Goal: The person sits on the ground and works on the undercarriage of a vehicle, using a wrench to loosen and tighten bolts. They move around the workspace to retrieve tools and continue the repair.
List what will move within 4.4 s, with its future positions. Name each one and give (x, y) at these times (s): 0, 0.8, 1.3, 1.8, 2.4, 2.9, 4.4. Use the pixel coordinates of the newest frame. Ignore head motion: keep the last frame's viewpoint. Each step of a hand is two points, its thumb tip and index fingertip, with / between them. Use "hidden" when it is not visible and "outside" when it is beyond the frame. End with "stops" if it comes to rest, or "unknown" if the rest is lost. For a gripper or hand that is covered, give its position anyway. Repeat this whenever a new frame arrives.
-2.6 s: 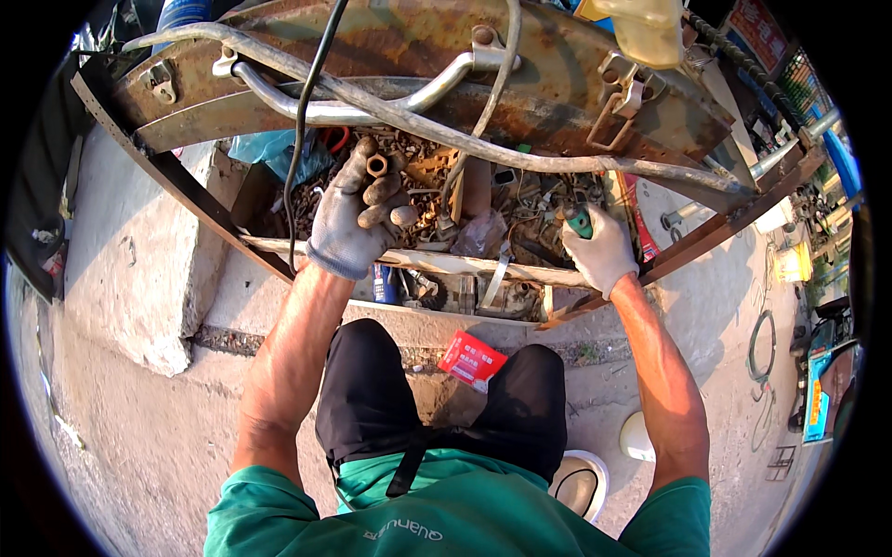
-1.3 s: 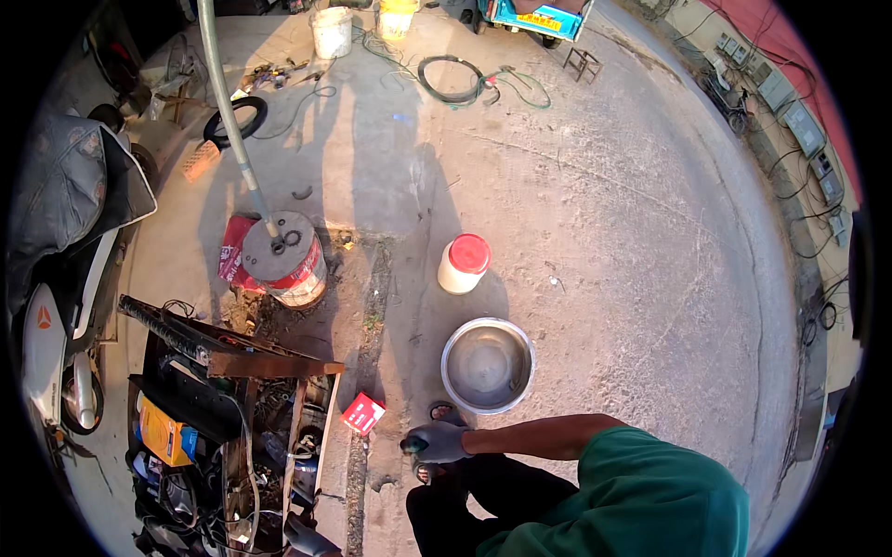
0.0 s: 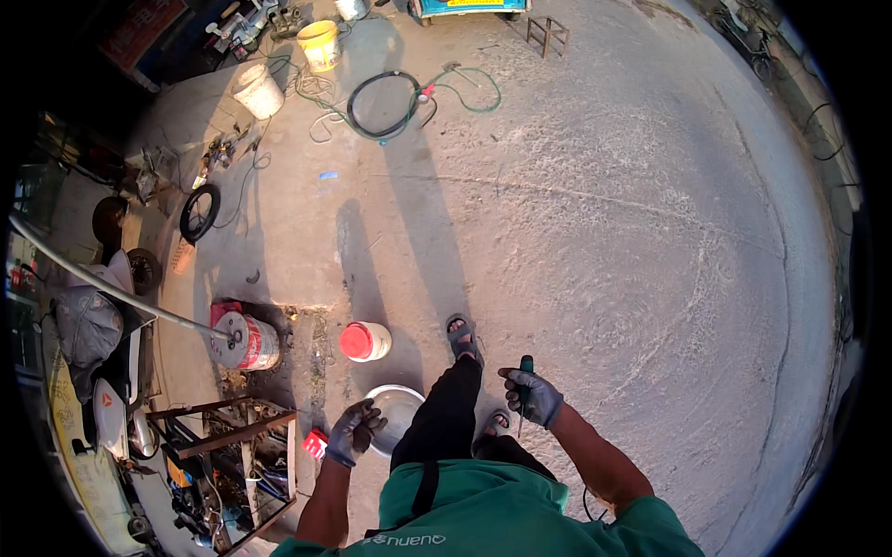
green-handled screwdriver: (525, 379) (541, 142) (563, 54) (568, 28) (566, 27) (560, 58) (566, 69)
small rusty metal sleeve: hidden (461, 48) (488, 37) outside (511, 4) hidden hidden
left hand: (359, 410)/(370, 402) (451, 44)/(465, 50) (485, 33)/(490, 39) outside (510, 1)/(512, 7) (515, 39)/(516, 43) (488, 6)/(490, 9)
right hand: (513, 372)/(501, 371) (531, 134)/(522, 139) (558, 50)/(550, 51) (565, 25)/(559, 26) (561, 24)/(558, 27) (557, 57)/(558, 60) (566, 70)/(568, 67)

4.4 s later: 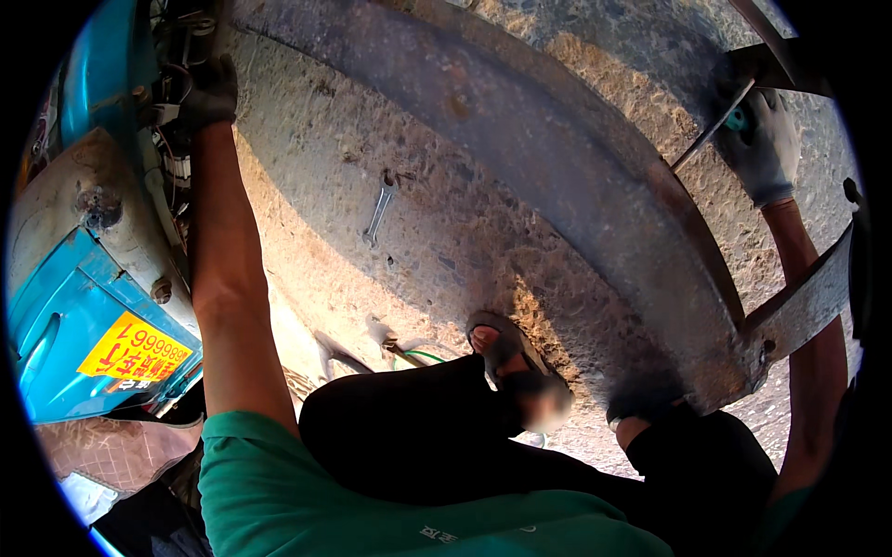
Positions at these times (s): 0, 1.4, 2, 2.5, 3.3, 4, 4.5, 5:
green-handled screwdriver: (734, 120) (731, 113) (733, 115) (732, 120) (725, 109) (739, 159) (660, 244) (603, 253)
left hand: (176, 68)/(189, 56) (169, 79)/(182, 63) (173, 79)/(184, 64) (169, 70)/(189, 58) (319, 103)/(332, 100) (489, 183)/(490, 182) (548, 241)/(578, 203) (554, 250)/(555, 214)
right hand: (729, 115)/(736, 89) (723, 112)/(727, 82) (727, 115)/(724, 80) (733, 120)/(728, 83) (718, 113)/(721, 86) (732, 170)/(739, 146) (645, 185)/(633, 191) (576, 225)/(562, 235)

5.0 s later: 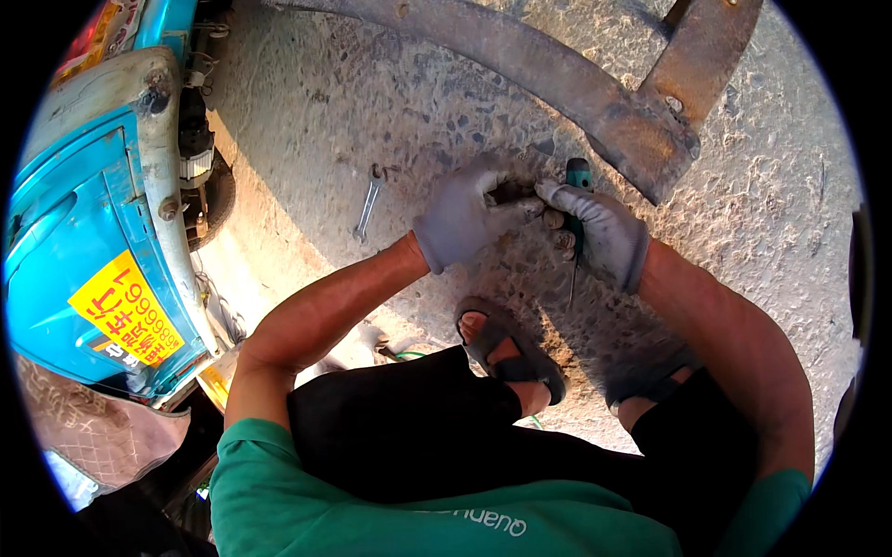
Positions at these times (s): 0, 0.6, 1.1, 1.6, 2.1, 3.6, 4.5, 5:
left hand: (528, 210)/(527, 177) (325, 92)/(336, 78) (188, 85)/(201, 67) (191, 85)/(204, 67) (187, 83)/(197, 69) stops
right hand: (546, 183)/(536, 197) (638, 168)/(638, 149) (707, 45)/(717, 41) (707, 47)/(715, 45) (710, 51)/(719, 53) stops

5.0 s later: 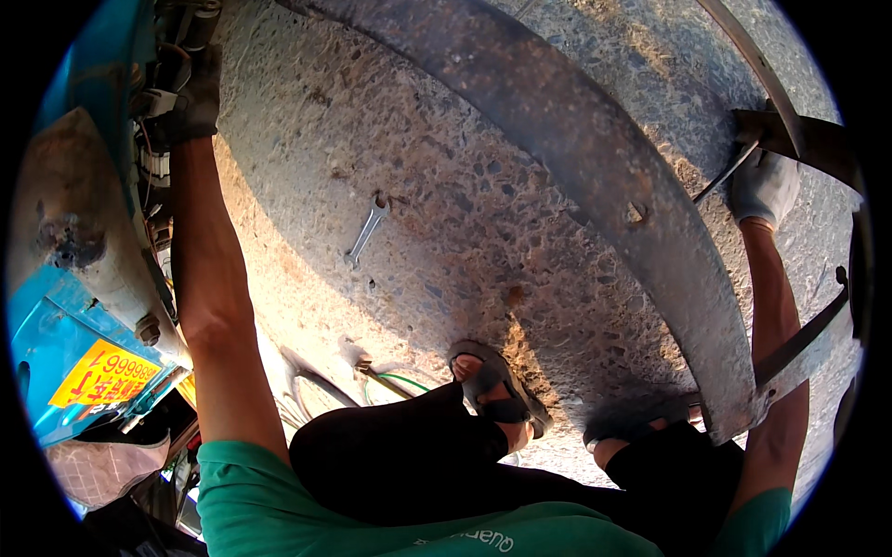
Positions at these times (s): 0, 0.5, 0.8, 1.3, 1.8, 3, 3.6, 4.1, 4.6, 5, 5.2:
left hand: (170, 65)/(178, 43) (168, 68)/(181, 47) (167, 67)/(181, 44) (169, 64)/(184, 42) (174, 57)/(195, 35) stops

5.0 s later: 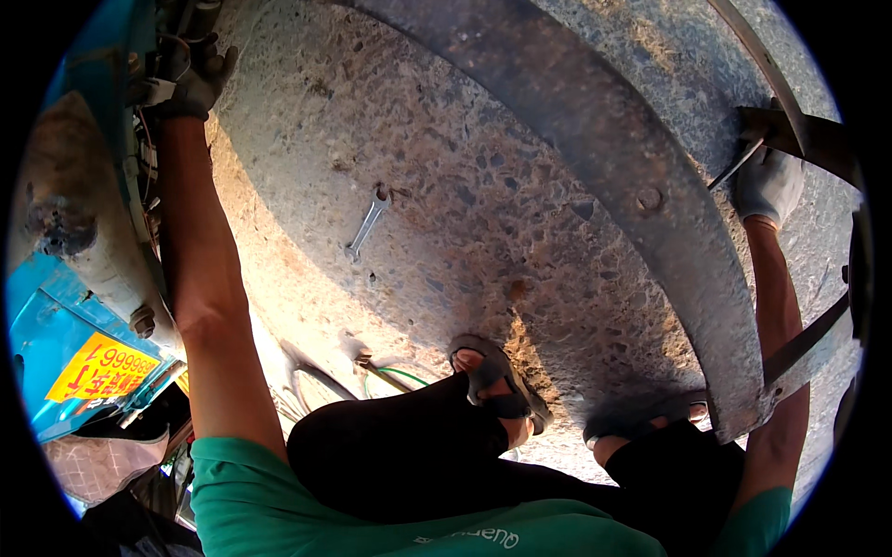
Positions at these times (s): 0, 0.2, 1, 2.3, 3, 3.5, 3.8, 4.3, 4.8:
green-handled screwdriver: hidden hidden hidden (750, 108) (687, 258) (406, 537) (418, 515) (373, 504) (307, 499)
left hand: (179, 46)/(201, 32) (183, 40)/(201, 26) (368, 154)/(384, 156) (363, 546)/(373, 524) outside/(482, 553) outside outside outside outside

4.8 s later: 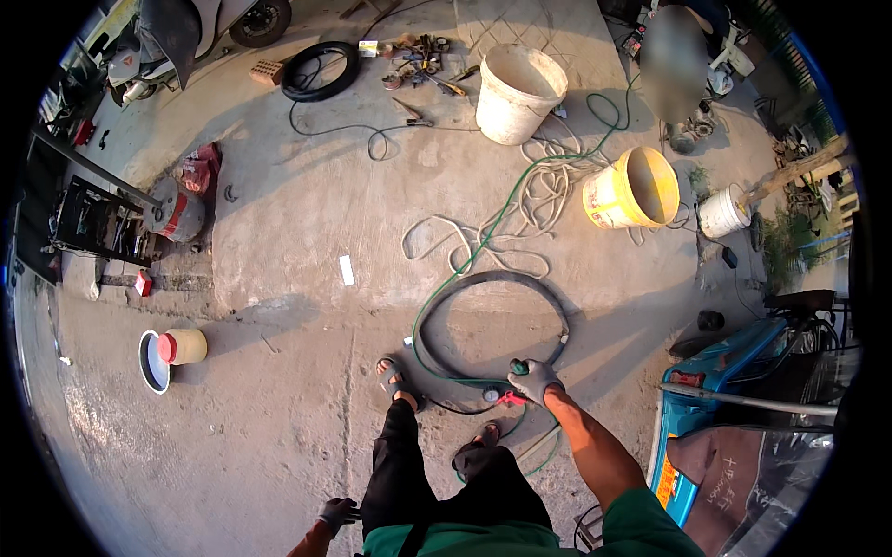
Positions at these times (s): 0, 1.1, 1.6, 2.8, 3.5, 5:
green-handled screwdriver: (519, 368) (514, 85) (488, 88) stops
left hand: (348, 499)/(354, 503) (287, 264)/(292, 279) (301, 176)/(302, 189) (374, 88)/(370, 96) (422, 73)/(419, 78) (429, 80)/(429, 80)
right hand: (512, 377)/(522, 371) (502, 82)/(510, 90) (483, 86)/(491, 91) (490, 88)/(493, 88) stops

